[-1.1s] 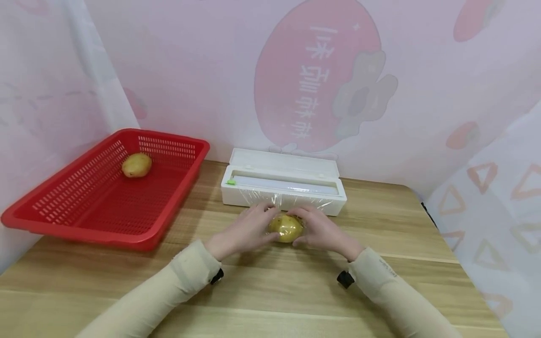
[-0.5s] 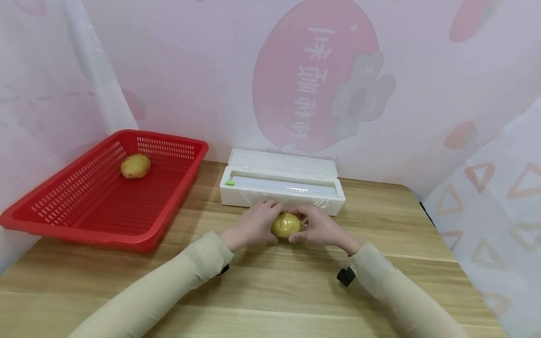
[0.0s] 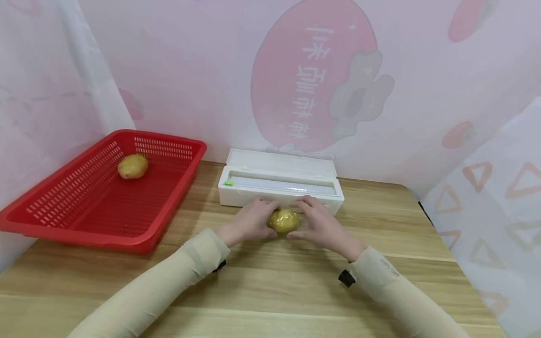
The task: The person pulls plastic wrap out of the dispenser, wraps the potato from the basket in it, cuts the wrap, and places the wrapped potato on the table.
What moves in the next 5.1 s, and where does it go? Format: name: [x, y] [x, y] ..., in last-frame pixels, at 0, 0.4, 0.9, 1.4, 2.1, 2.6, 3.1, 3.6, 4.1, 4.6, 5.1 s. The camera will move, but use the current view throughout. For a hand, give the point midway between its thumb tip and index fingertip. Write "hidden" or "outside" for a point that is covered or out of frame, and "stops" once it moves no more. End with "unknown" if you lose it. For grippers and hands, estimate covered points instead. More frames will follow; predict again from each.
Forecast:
clear plastic wrap sheet: [284, 208] [282, 208] [284, 206] [285, 208] [285, 211] [285, 212] [262, 217] stops
left hand: [269, 222] [270, 218] [266, 211] [268, 215] [266, 216] [266, 214] [240, 182] [231, 181] [232, 185] stops
right hand: [279, 220] [277, 219] [278, 212] [282, 212] [283, 210] [286, 209] [282, 194] [260, 190] [242, 187] [228, 185] [221, 186]

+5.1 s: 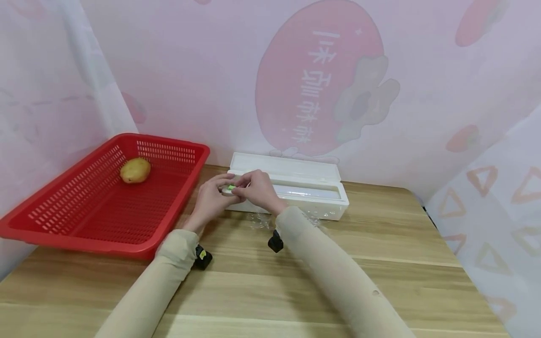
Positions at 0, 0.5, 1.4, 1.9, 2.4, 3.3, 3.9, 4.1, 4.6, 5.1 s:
green slide cutter: [231, 188] [231, 188] [238, 189] [237, 189] [238, 189] [243, 190] [244, 191] [244, 191] hidden hidden
right hand: [224, 189] [226, 191] [232, 190] [230, 190] [233, 190] [236, 191] stops

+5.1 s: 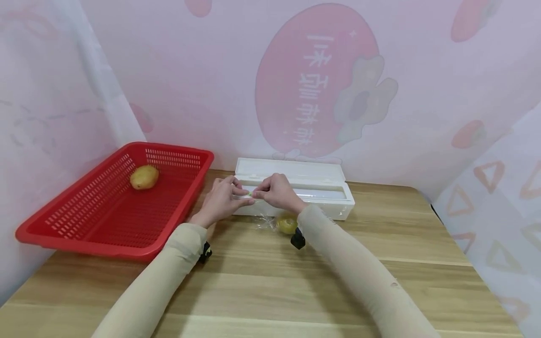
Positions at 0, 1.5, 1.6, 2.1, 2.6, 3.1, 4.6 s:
clear plastic wrap sheet: [275, 223] [275, 223] [275, 223] [275, 223] [293, 215] stops
left hand: [241, 197] [242, 195] [242, 195] [244, 194] [246, 198] [245, 198] [247, 210]
right hand: [243, 194] [336, 197] [336, 200] [333, 205] [329, 203] [329, 201] [330, 217]

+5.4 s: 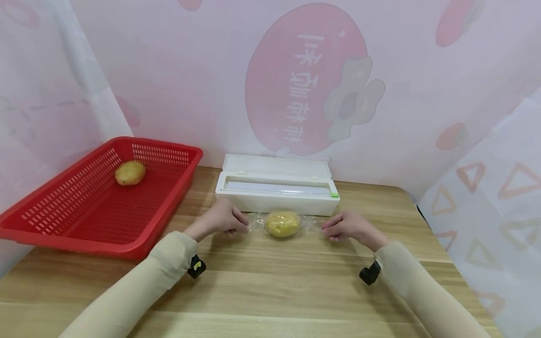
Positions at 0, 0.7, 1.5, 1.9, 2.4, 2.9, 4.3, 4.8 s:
clear plastic wrap sheet: [282, 223] [283, 225] [284, 225] [283, 226] [285, 225] [290, 234] [281, 245] [281, 245]
left hand: [239, 227] [236, 225] [237, 225] [249, 217] [268, 223] [272, 225] [271, 230] [268, 228]
right hand: [313, 230] [312, 231] [315, 232] [298, 215] [281, 214] [275, 218] [270, 227] [285, 237]

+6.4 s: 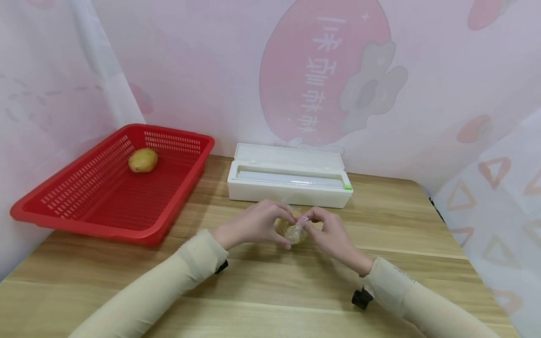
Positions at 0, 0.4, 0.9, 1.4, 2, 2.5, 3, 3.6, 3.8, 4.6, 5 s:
left hand: [283, 235] [283, 227] [281, 224] [282, 222] [282, 217] [282, 224] [280, 227] [280, 228] [279, 226] [272, 217] [278, 216]

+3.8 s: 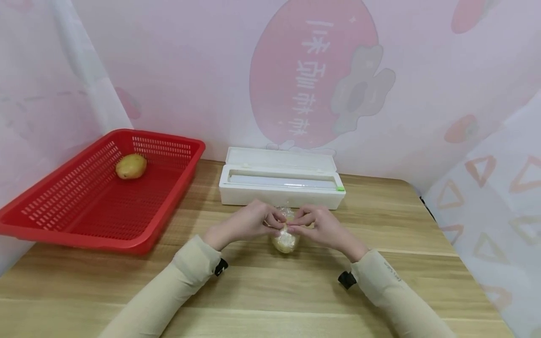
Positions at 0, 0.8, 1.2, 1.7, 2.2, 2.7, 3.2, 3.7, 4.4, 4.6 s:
left hand: [273, 229] [266, 220] [271, 219] [273, 222] [274, 251] [275, 241] [273, 230] [274, 230] [277, 234] [274, 239]

